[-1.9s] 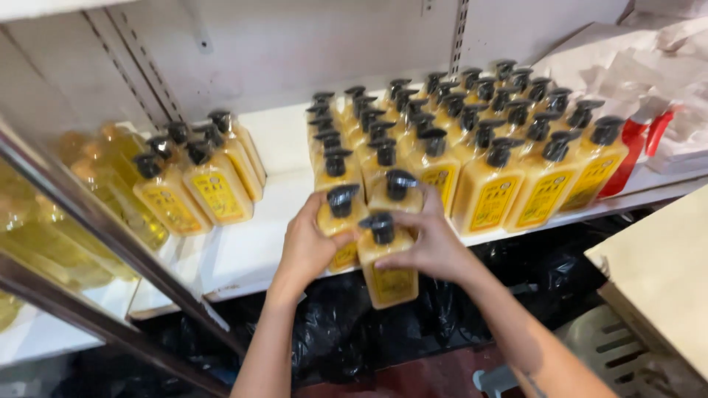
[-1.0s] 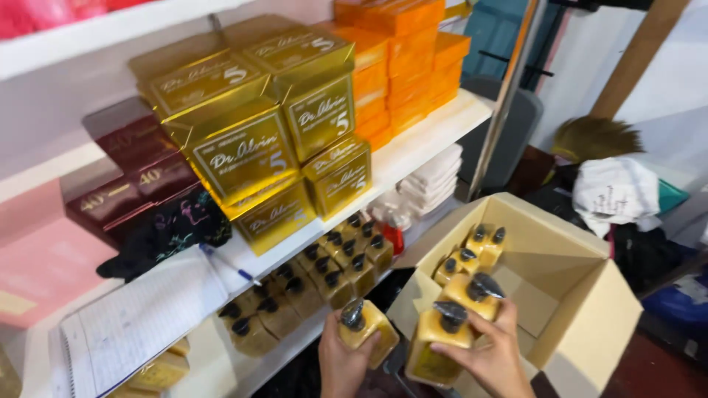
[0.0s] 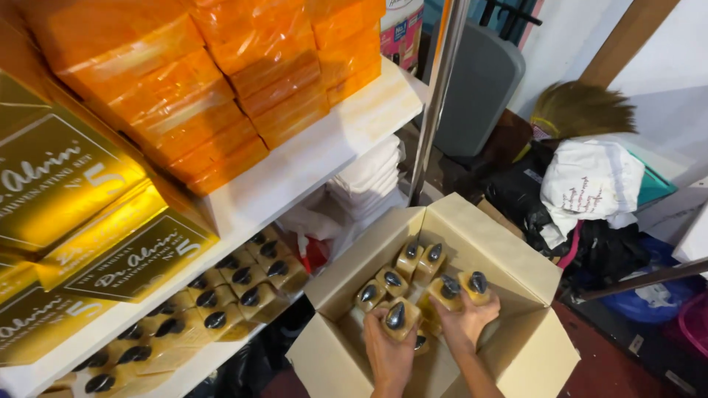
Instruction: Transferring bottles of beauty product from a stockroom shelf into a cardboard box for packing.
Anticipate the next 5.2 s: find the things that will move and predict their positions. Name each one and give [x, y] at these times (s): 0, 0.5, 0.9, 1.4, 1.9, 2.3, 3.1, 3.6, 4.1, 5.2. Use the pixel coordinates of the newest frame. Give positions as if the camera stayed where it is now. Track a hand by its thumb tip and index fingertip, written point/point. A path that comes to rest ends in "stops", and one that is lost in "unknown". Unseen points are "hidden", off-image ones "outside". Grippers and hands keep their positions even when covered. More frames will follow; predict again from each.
yellow pump bottle: [400, 320] [401, 319] [399, 315] [441, 302] [477, 283] [450, 289] [454, 301] [454, 301] hidden hidden
pair of yellow pump bottles: [461, 292] [436, 308] [436, 309] [432, 313] [428, 317] [428, 317] [428, 317] [428, 317] hidden hidden
left hand: [418, 324]/[389, 314] [414, 320]/[387, 314] [413, 319]/[387, 311] [439, 317]/[423, 286] [471, 301]/[461, 258] [436, 333]/[418, 287] [354, 385]/[330, 338] outside outside outside/[121, 397]
right hand: [431, 301]/[456, 289] [422, 322]/[437, 302] [437, 317]/[442, 302] [448, 328]/[442, 266] [479, 293]/[479, 271] [451, 294]/[459, 283] [389, 351]/[403, 319] outside outside [148, 394]/[135, 373]

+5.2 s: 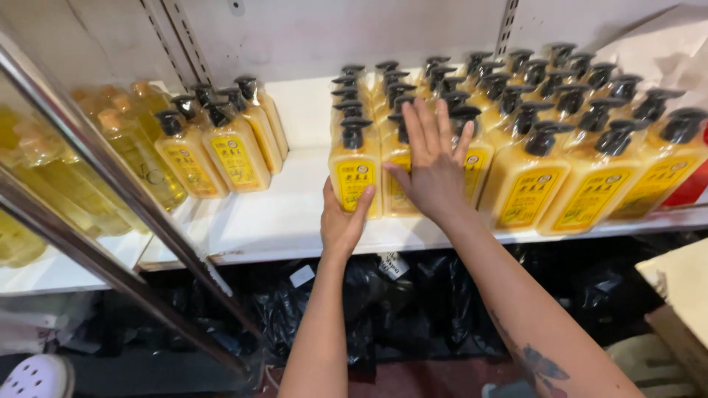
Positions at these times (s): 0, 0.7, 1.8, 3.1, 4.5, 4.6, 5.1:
yellow pump bottle: [355, 175] [370, 181] [359, 180] [351, 171] [343, 170] stops
yellow pump bottle: [398, 171] [426, 179] [410, 212] [372, 204] stops
yellow pump bottle: [416, 125] [416, 125] [416, 125] [418, 179] [407, 191] stops
yellow pump bottle: [524, 186] [524, 186] [524, 186] [524, 186] [485, 187] [462, 192] [444, 178]
left hand: [372, 192]/[332, 177] [388, 208]/[345, 171] [357, 190]/[332, 173] [380, 214]/[331, 169] [371, 213]/[324, 172] stops
right hand: [381, 172]/[403, 113] [403, 208]/[459, 180] [416, 232]/[430, 187] [398, 176]/[430, 157] [449, 196]/[523, 175] [429, 189]/[495, 173] [394, 202]/[463, 150]

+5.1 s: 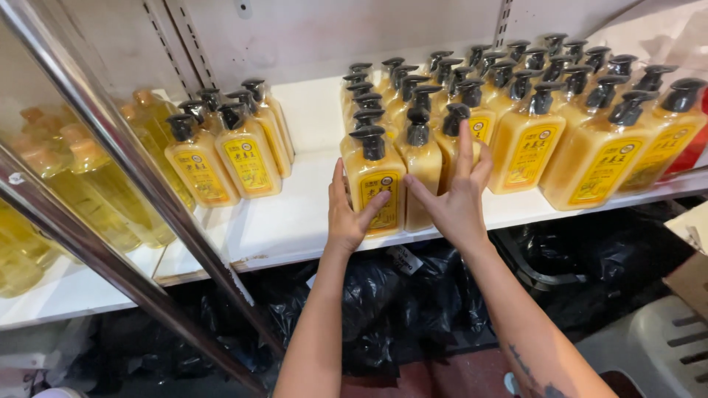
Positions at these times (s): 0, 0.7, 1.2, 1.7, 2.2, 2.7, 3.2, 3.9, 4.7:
yellow pump bottle: [357, 156] [359, 131] [357, 124] outside hidden hidden hidden hidden hidden
yellow pump bottle: [376, 189] [367, 187] [371, 183] [419, 24] hidden hidden hidden hidden hidden
yellow pump bottle: [420, 171] [416, 167] [414, 153] [501, 24] hidden hidden hidden outside hidden
yellow pump bottle: [458, 153] [452, 135] [450, 121] [573, 5] hidden hidden hidden outside outside
left hand: [387, 197]/[336, 161] [391, 171]/[331, 107] [377, 181]/[343, 106] [449, 45]/outside unknown
right hand: [410, 180]/[477, 123] [406, 169]/[430, 128] [406, 163]/[425, 120] [477, 46]/outside unknown

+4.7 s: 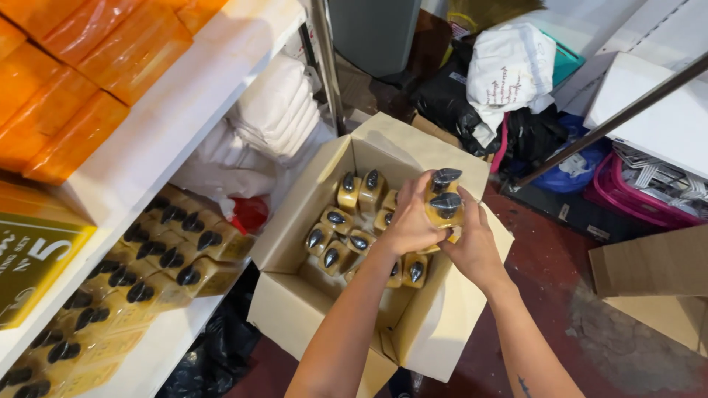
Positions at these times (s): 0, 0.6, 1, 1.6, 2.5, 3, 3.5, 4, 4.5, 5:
yellow pump bottle: [445, 186] [456, 206] [442, 221] [430, 220] hidden hidden hidden hidden hidden hidden
yellow pump bottle: [445, 212] [451, 229] [438, 236] hidden hidden hidden hidden hidden hidden hidden
yellow pump bottle: outside outside outside outside outside outside outside [38, 392] [34, 390] [44, 384]
yellow pump bottle: [115, 312] [115, 312] [115, 312] [115, 312] [115, 312] [115, 312] [115, 312] [110, 296] [109, 297] [122, 310]
left hand: [448, 231]/[431, 168] [447, 244]/[454, 190] [437, 255]/[443, 208] [359, 268]/[350, 225] outside [75, 392]/outside [62, 389]/outside [65, 390]/outside [65, 383]/outside [71, 390]/outside
right hand: [441, 241]/[461, 186] [449, 246]/[461, 189] [436, 255]/[452, 214] [391, 264]/[390, 222] outside [95, 373]/[72, 361] [87, 348]/[75, 343] [80, 346]/[82, 322] [101, 333]/[73, 325] [110, 352]/[96, 346]

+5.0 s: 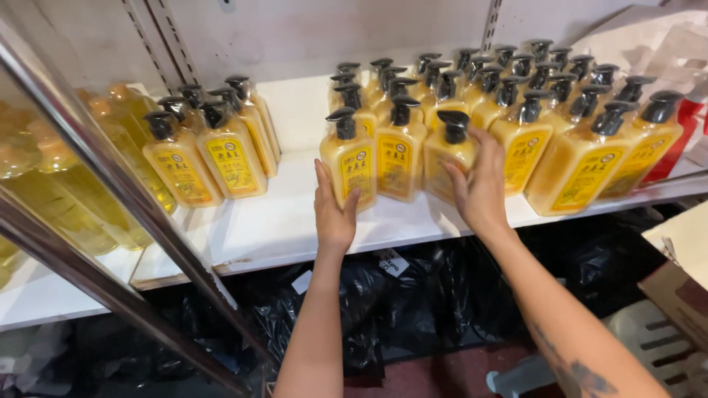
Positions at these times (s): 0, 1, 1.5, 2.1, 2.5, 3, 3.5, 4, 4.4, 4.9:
yellow pump bottle: [350, 164] [326, 153] [322, 150] [322, 153] [317, 143] [314, 144] [312, 147] stops
yellow pump bottle: [450, 161] [358, 176] [355, 178] [351, 177] [341, 170] [341, 167] [339, 170] [338, 170] [338, 174] [345, 167]
yellow pump bottle: [399, 153] [399, 153] [398, 156] [402, 191] [380, 181] [376, 189] [375, 190] [373, 190] [373, 188] [377, 184]
yellow pump bottle: [445, 99] [445, 99] [445, 99] [445, 99] [445, 99] [445, 99] [413, 132] [404, 156] [340, 246] [380, 253]
left hand: [358, 189]/[314, 161] [375, 197]/[306, 170] [372, 193]/[302, 171] [367, 188]/[303, 171] [382, 205]/[303, 168] [382, 211]/[305, 164] [382, 215]/[301, 166] [381, 215]/[301, 168] [381, 215]/[297, 167] [355, 161]/[281, 149]
right hand: [449, 164]/[474, 128] [379, 182]/[371, 143] [397, 175]/[411, 150] [411, 207]/[421, 180] [364, 234]/[387, 198] [419, 187]/[433, 160] [427, 148]/[467, 113] [431, 150]/[460, 109] [404, 182]/[448, 139] [398, 171]/[441, 127]

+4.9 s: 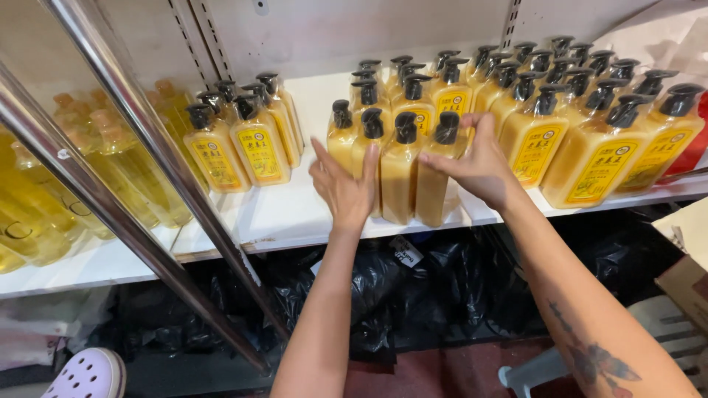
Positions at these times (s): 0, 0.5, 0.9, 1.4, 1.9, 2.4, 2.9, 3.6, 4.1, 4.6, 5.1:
yellow pump bottle: [342, 138] [349, 130] [342, 133] [341, 141] [338, 130] [324, 89] outside outside outside outside outside
yellow pump bottle: [371, 157] [375, 165] [373, 163] [370, 169] [368, 159] [366, 118] outside hidden hidden hidden hidden
yellow pump bottle: [399, 172] [399, 172] [401, 174] [398, 182] [404, 163] [433, 65] hidden hidden hidden outside outside
yellow pump bottle: [438, 171] [441, 175] [437, 181] [433, 188] [443, 170] [491, 13] hidden hidden hidden hidden hidden
left hand: [381, 151]/[310, 139] [397, 133]/[380, 112] [396, 130]/[362, 123] [390, 133]/[359, 128] [378, 120]/[360, 118] [360, 94]/[347, 74] outside unknown
right hand: [422, 160]/[466, 119] [406, 153]/[451, 97] [411, 172]/[452, 126] [401, 143]/[421, 114] [394, 131]/[410, 109] [440, 55]/[462, 27] outside unknown

